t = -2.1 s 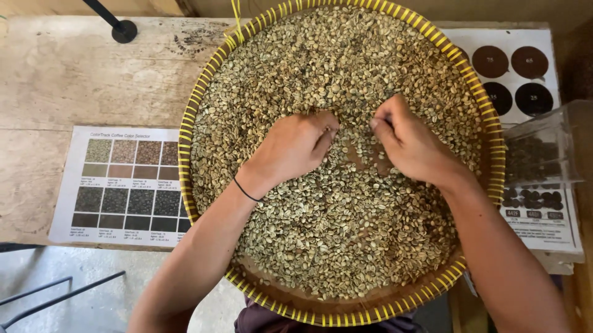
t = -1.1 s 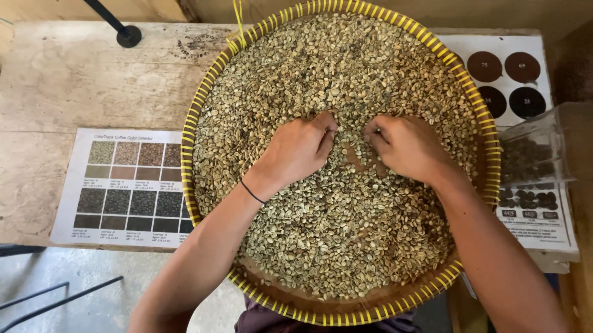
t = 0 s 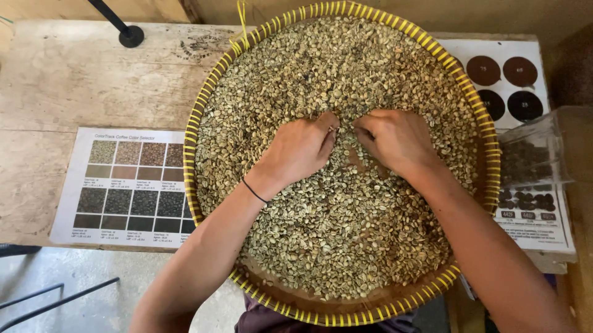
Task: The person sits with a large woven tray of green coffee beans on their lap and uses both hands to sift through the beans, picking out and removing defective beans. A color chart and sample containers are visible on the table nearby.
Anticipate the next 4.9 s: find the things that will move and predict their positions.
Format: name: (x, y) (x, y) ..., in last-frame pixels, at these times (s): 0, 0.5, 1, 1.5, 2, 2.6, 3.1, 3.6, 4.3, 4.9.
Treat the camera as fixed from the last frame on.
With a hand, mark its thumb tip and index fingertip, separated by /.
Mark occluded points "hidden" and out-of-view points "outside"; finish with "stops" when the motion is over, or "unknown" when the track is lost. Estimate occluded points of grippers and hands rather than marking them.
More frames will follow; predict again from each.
left hand: (330, 137)/(334, 132) (339, 142)/(345, 135) (342, 120)/(341, 134) (349, 115)/(375, 121) (421, 184)/(446, 135) (374, 161)/(366, 111) (375, 172)/(366, 130) (371, 160)/(367, 117) (369, 143)/(362, 103) (350, 138)/(358, 124)
right hand: (356, 135)/(363, 131) (359, 139)/(361, 138) (363, 127)/(355, 135) (377, 125)/(362, 131) (383, 129)/(360, 130) (392, 169)/(416, 203) outside/(578, 142) outside/(590, 127) (347, 203)/(379, 154) (289, 235)/(284, 191)

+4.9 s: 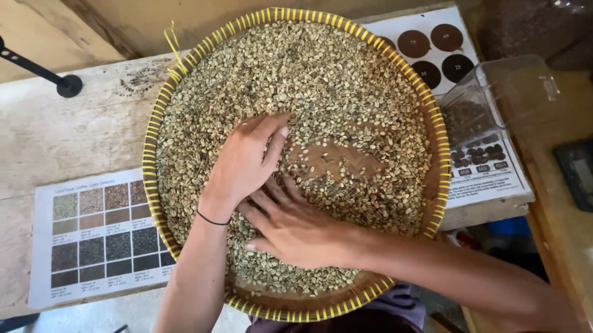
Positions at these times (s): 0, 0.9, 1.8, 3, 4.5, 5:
left hand: (286, 136)/(292, 122) (319, 152)/(328, 143) (326, 149)/(328, 138) (305, 130)/(322, 144) (279, 179)/(283, 173) (276, 177)/(284, 166)
right hand: (246, 243)/(237, 202) (342, 149)/(342, 140) (339, 150)/(335, 149) (313, 156)/(313, 155) (314, 171)/(309, 165) (302, 177)/(295, 179)

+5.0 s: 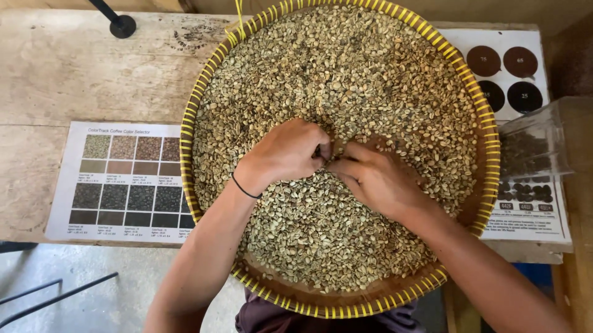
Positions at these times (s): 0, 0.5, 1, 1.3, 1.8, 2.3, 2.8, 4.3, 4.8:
left hand: (316, 165)/(325, 156) (315, 166)/(323, 159) (325, 168)/(326, 167) (325, 171)/(326, 170) (329, 171)/(329, 170) (346, 139)/(346, 148) (344, 148)/(349, 156) (345, 124)/(354, 134) (362, 161)/(361, 164)
right hand: (343, 172)/(335, 173) (344, 174)/(339, 172) (363, 158)/(361, 158) (368, 147)/(364, 143) (358, 164)/(354, 167) (359, 174)/(355, 173) (375, 167)/(366, 162) (360, 180)/(364, 175) (390, 146)/(382, 149)

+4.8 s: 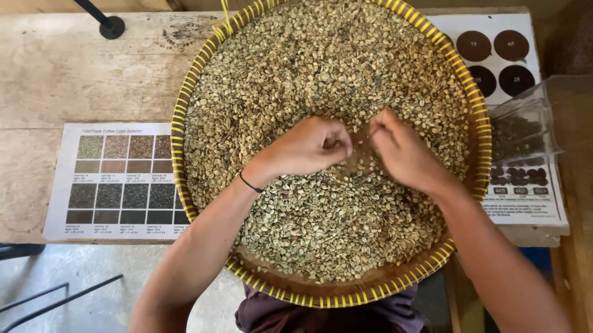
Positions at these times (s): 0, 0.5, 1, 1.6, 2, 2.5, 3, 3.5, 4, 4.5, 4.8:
left hand: (347, 150)/(347, 153) (354, 175)/(356, 169) (358, 149)/(359, 152) (371, 181)/(374, 181) (367, 186)/(370, 182) (369, 164)/(370, 164) (364, 152)/(372, 165) (365, 184)/(368, 181) (365, 172)/(367, 170) (356, 155)/(366, 162) (356, 178)/(360, 176)
right hand: (376, 134)/(369, 138) (382, 141)/(371, 147) (380, 174)/(378, 170) (420, 165)/(404, 162) (400, 185)/(391, 183) (386, 181)/(384, 179) (411, 174)/(391, 172) (392, 188)/(382, 183) (389, 190)/(385, 183) (395, 188)/(388, 184) (406, 163)/(398, 160)

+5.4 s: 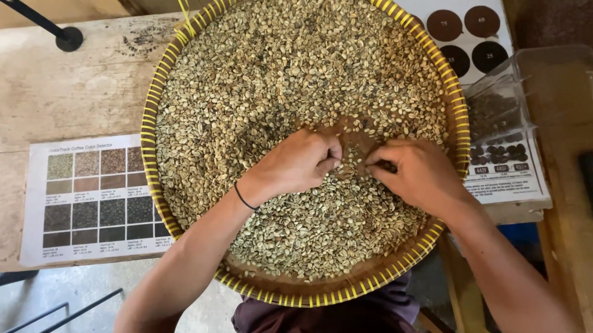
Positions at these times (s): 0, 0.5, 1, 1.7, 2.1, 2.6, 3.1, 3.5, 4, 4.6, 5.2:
left hand: (331, 171)/(333, 171) (353, 178)/(360, 173) (352, 175)/(356, 175) (349, 143)/(354, 152) (352, 175)/(357, 172) (343, 165)/(347, 162) (345, 171)/(349, 166) (331, 157)/(336, 155) (328, 161)/(332, 156) (328, 167)/(334, 164) (322, 119)/(323, 124)
right hand: (374, 169)/(370, 165) (380, 173)/(376, 167) (382, 168)/(375, 164) (380, 166)/(380, 161) (379, 159)/(375, 159) (363, 177)/(359, 176) (378, 148)/(372, 154) (362, 166)/(355, 166) (370, 163)/(363, 158) (360, 165)/(351, 166) (338, 181)/(334, 176)

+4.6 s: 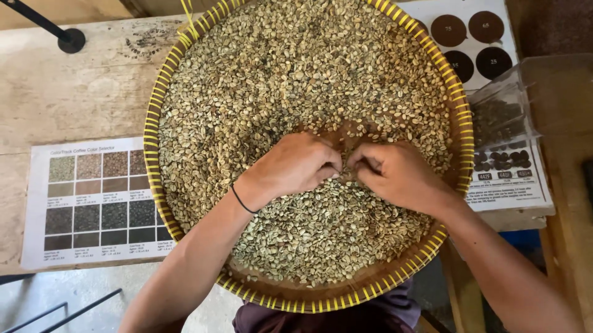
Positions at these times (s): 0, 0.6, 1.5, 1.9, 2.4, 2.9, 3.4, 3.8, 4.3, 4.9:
left hand: (331, 174)/(337, 170) (325, 126)/(327, 130) (323, 141)/(334, 149) (316, 165)/(325, 159) (320, 181)/(327, 173) (313, 162)/(318, 159) (313, 168)/(319, 161) (331, 169)/(336, 162) (313, 169)/(321, 159) (321, 168)/(322, 164)
right hand: (364, 172)/(353, 173) (341, 187)/(336, 182) (365, 170)/(354, 168) (347, 185)/(339, 183) (362, 170)/(355, 164) (341, 173)/(338, 172) (363, 156)/(357, 155) (364, 163)/(353, 167) (333, 173)/(328, 172) (370, 155)/(353, 157)

